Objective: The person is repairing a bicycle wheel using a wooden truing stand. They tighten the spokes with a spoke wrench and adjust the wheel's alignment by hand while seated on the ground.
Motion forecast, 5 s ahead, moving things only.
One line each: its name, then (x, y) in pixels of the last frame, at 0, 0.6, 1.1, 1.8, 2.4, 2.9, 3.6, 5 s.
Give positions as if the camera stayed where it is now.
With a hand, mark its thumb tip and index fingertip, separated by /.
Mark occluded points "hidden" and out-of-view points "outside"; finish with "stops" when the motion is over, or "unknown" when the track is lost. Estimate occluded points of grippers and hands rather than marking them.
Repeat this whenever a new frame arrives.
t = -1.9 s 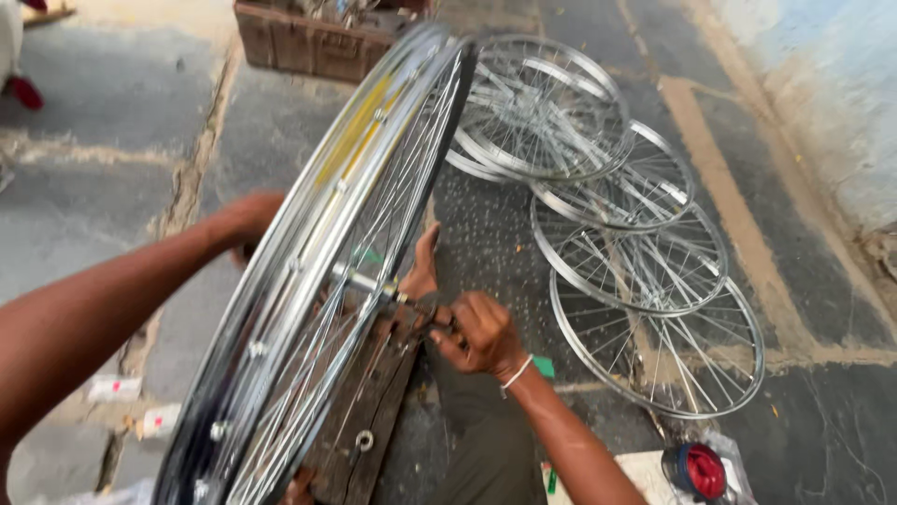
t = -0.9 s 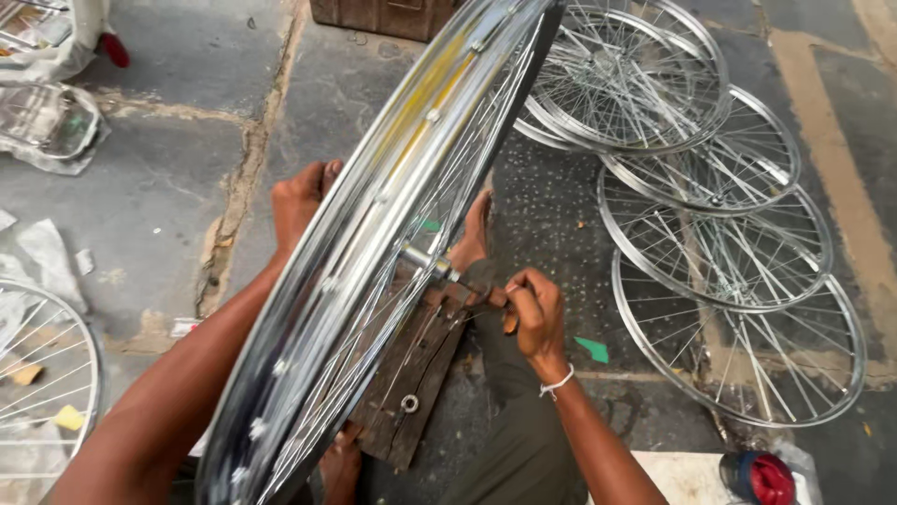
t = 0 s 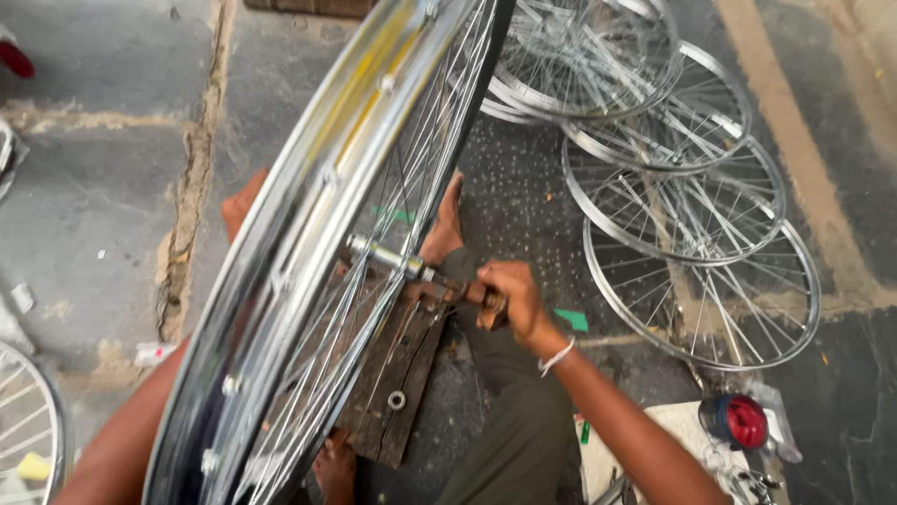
chrome spoked bicycle wheel: (343, 245) (343, 245) (368, 258) (367, 241) (367, 241) (367, 241) (367, 241) (347, 261)
small round metal spoke wrench: (397, 400) (397, 400) (397, 400) (397, 400) (397, 400) (392, 380) (403, 363) (381, 381)
left hand: (312, 187)/(309, 197) (326, 198)/(317, 207) (330, 182)/(316, 193) (334, 172)/(316, 166) (329, 196)/(318, 194) (230, 247)/(231, 251) (277, 449)/(258, 430) (322, 452)/(318, 438)
right hand: (487, 274)/(484, 293) (481, 298)/(490, 291) (467, 228)/(481, 143) (450, 363)/(452, 337) (491, 276)/(491, 288) (410, 384)/(402, 371) (402, 376)/(407, 364) (355, 385)/(388, 369)

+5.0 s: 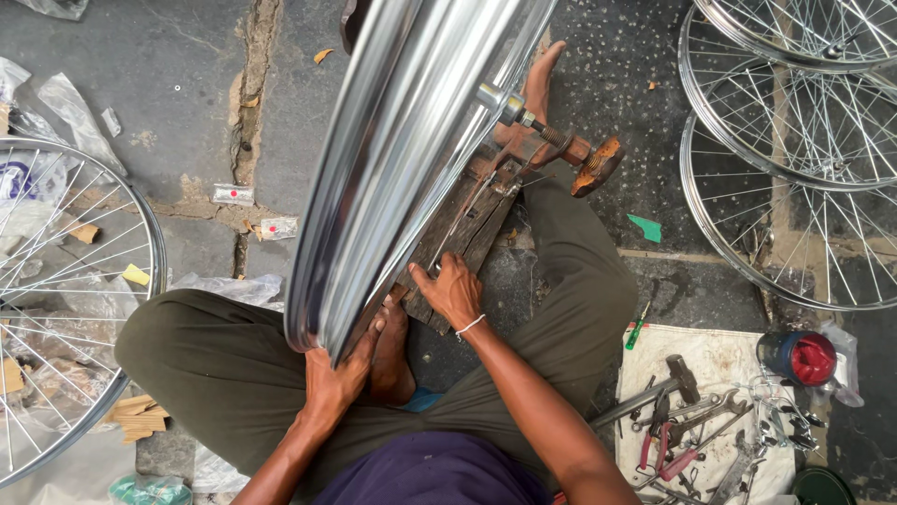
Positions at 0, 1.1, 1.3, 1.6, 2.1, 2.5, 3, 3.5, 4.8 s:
chrome spoked bicycle wheel: (421, 140) (495, 100) (528, 129) (522, 184) (493, 177) (445, 158) (385, 215) (398, 178) (432, 181)
small round metal spoke wrench: (439, 267) (372, 274) (379, 244) (391, 251) (412, 265) (427, 252) hidden hidden hidden
left hand: (376, 327)/(374, 313) (317, 319)/(317, 309) (339, 331)/(315, 296) (367, 342)/(311, 250) (377, 354)/(322, 253) (380, 363)/(355, 264) (353, 363)/(339, 259) (379, 356)/(340, 259) (374, 380)/(343, 297)
right hand: (413, 267)/(447, 256) (356, 320)/(380, 274) (354, 299)/(378, 247) (359, 312)/(328, 238) (331, 288)/(377, 234) (394, 289)/(394, 243) (300, 372)/(332, 311) (336, 298)/(334, 249) (406, 314)/(399, 289)

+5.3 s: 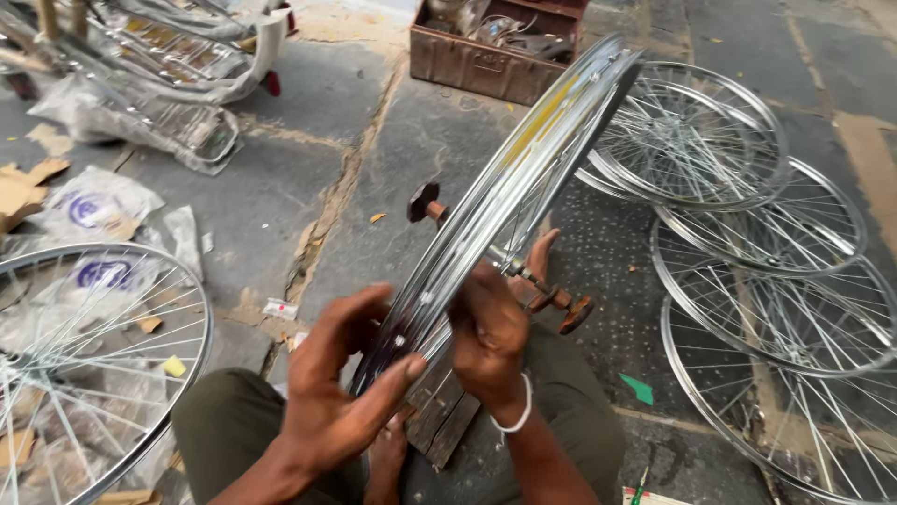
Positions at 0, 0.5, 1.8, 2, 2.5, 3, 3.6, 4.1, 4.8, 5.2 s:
chrome spoked bicycle wheel: (491, 224) (489, 225) (496, 226) (498, 236) (501, 222) (511, 213) (456, 250) (456, 250) (459, 261) (481, 251)
small round metal spoke wrench: hidden hidden hidden hidden hidden hidden (468, 387) (386, 422) (380, 427) (437, 380)
left hand: (412, 372)/(378, 304) (417, 354)/(398, 313) (428, 361)/(403, 300) (428, 362)/(416, 294) (430, 365)/(406, 303) (437, 349)/(414, 269) (377, 348)/(374, 344) (380, 362)/(379, 356) (384, 360)/(383, 353) (354, 394)/(368, 377)
right hand: (455, 298)/(450, 288) (413, 334)/(396, 293) (399, 334)/(425, 309) (418, 336)/(427, 299) (411, 327)/(420, 300) (480, 306)/(488, 289) (465, 395)/(467, 396) (372, 431)/(391, 426) (376, 425)/(377, 416) (425, 398)/(432, 386)

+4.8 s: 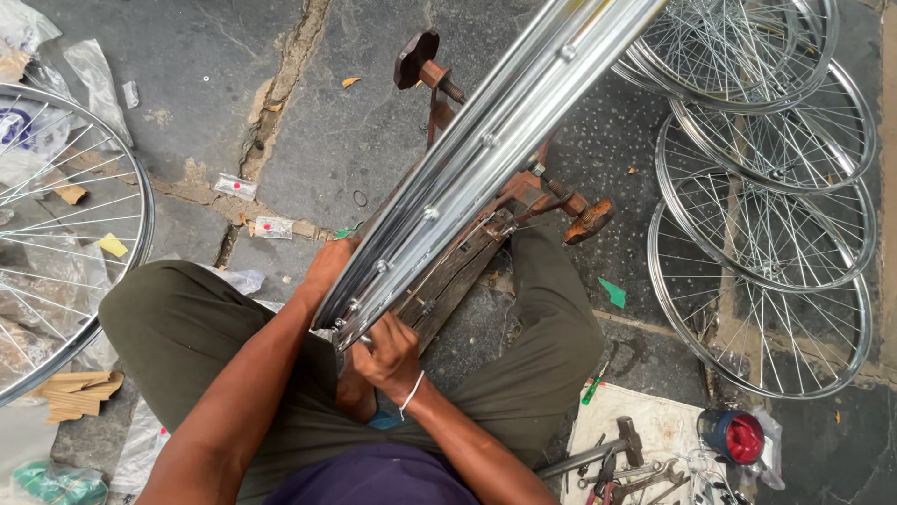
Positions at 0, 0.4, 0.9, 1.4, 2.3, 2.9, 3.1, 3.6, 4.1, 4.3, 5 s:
chrome spoked bicycle wheel: (476, 161) (499, 150) (545, 133) (579, 143) (570, 140) (571, 138) (574, 144) (566, 139) (574, 131) (591, 137) (576, 159)
small round metal spoke wrench: (366, 339) (435, 299) hidden hidden hidden hidden (544, 241) (505, 256) hidden hidden hidden
left hand: (367, 258)/(366, 248) (336, 298)/(351, 280) (408, 344)/(388, 275) (456, 344)/(468, 253) (453, 331)/(435, 274) (442, 347)/(431, 268) (468, 348)/(445, 244) (462, 303)/(446, 235) (464, 329)/(455, 250) (478, 319)/(466, 223) (485, 318)/(485, 243)
right hand: (360, 336)/(363, 328) (421, 317)/(428, 305) (425, 316)/(412, 265) (451, 304)/(491, 251) (488, 289)/(441, 242) (473, 281)/(470, 252) (519, 254)/(533, 225) (481, 266)/(465, 202) (475, 267)/(476, 218) (456, 276)/(507, 248) (471, 286)/(505, 255)

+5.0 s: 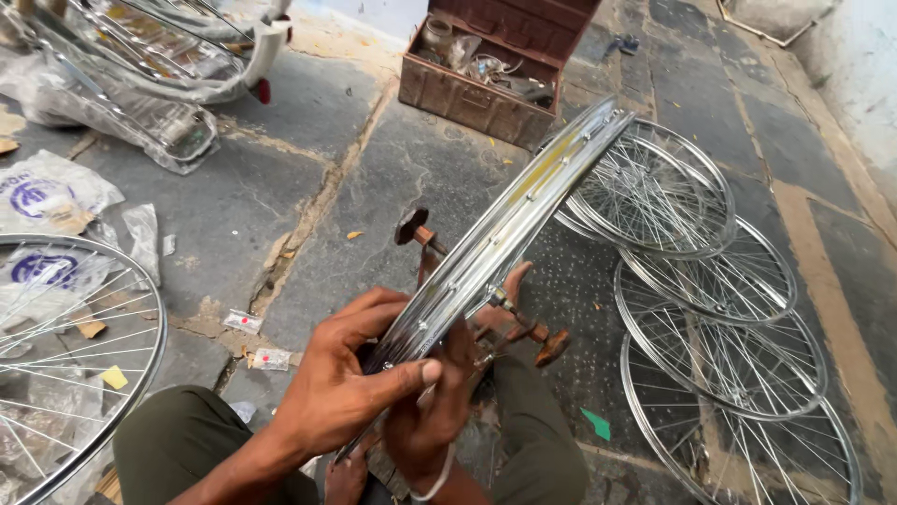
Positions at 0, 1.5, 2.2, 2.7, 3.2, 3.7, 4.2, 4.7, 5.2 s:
chrome spoked bicycle wheel: (491, 252) (501, 242) (493, 229) (460, 257) (452, 266) (452, 266) (453, 273) (451, 276) (480, 234)
small round metal spoke wrench: hidden (454, 326) (439, 386) (433, 406) (407, 416) (358, 426) (348, 443) (374, 413) (398, 388)
left hand: (433, 366)/(430, 313) (428, 366)/(414, 311) (449, 332)/(428, 251) (338, 345)/(333, 341) (351, 362)/(349, 356) (350, 363)/(349, 357) (353, 367)/(351, 363) (341, 373)/(344, 358) (336, 398)/(330, 395)
right hand: (421, 343)/(444, 319) (428, 328)/(430, 286) (493, 293)/(491, 288) (440, 411)/(433, 414) (407, 418)/(402, 427) (331, 434)/(363, 429) (342, 428)/(347, 429) (362, 424)/(374, 416) (375, 386)/(371, 359)

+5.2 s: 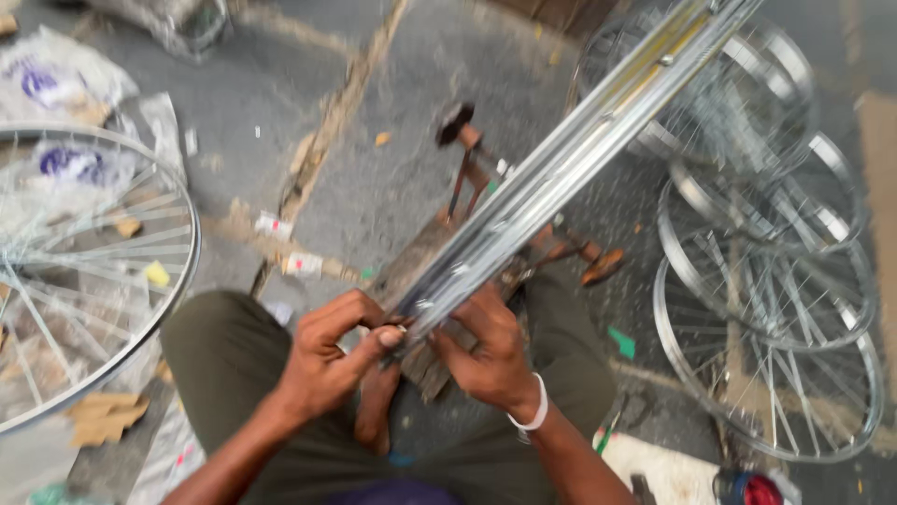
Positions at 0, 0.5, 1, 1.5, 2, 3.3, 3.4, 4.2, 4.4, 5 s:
chrome spoked bicycle wheel: (554, 175) (581, 197) (556, 207) (570, 195) (575, 200) (583, 201) (583, 199) (572, 201) stops
small round metal spoke wrench: (447, 330) (489, 304) (553, 264) hidden hidden hidden hidden (526, 310) hidden hidden
left hand: (388, 336)/(381, 331) (463, 297)/(458, 288) (433, 293)/(433, 241) (475, 367)/(462, 309) (499, 373)/(496, 299) (482, 373)/(463, 289) (485, 373)/(469, 288) (482, 372)/(469, 297) (483, 370)/(464, 286) (483, 374)/(468, 282)
right hand: (430, 331)/(430, 303) (478, 295)/(492, 273) (525, 301)/(545, 276) (489, 349)/(478, 289) (474, 358)/(508, 300) (472, 314)/(499, 283) (471, 334)/(503, 293) (515, 321)/(540, 290) (510, 314)/(519, 284) (473, 326)/(506, 290)

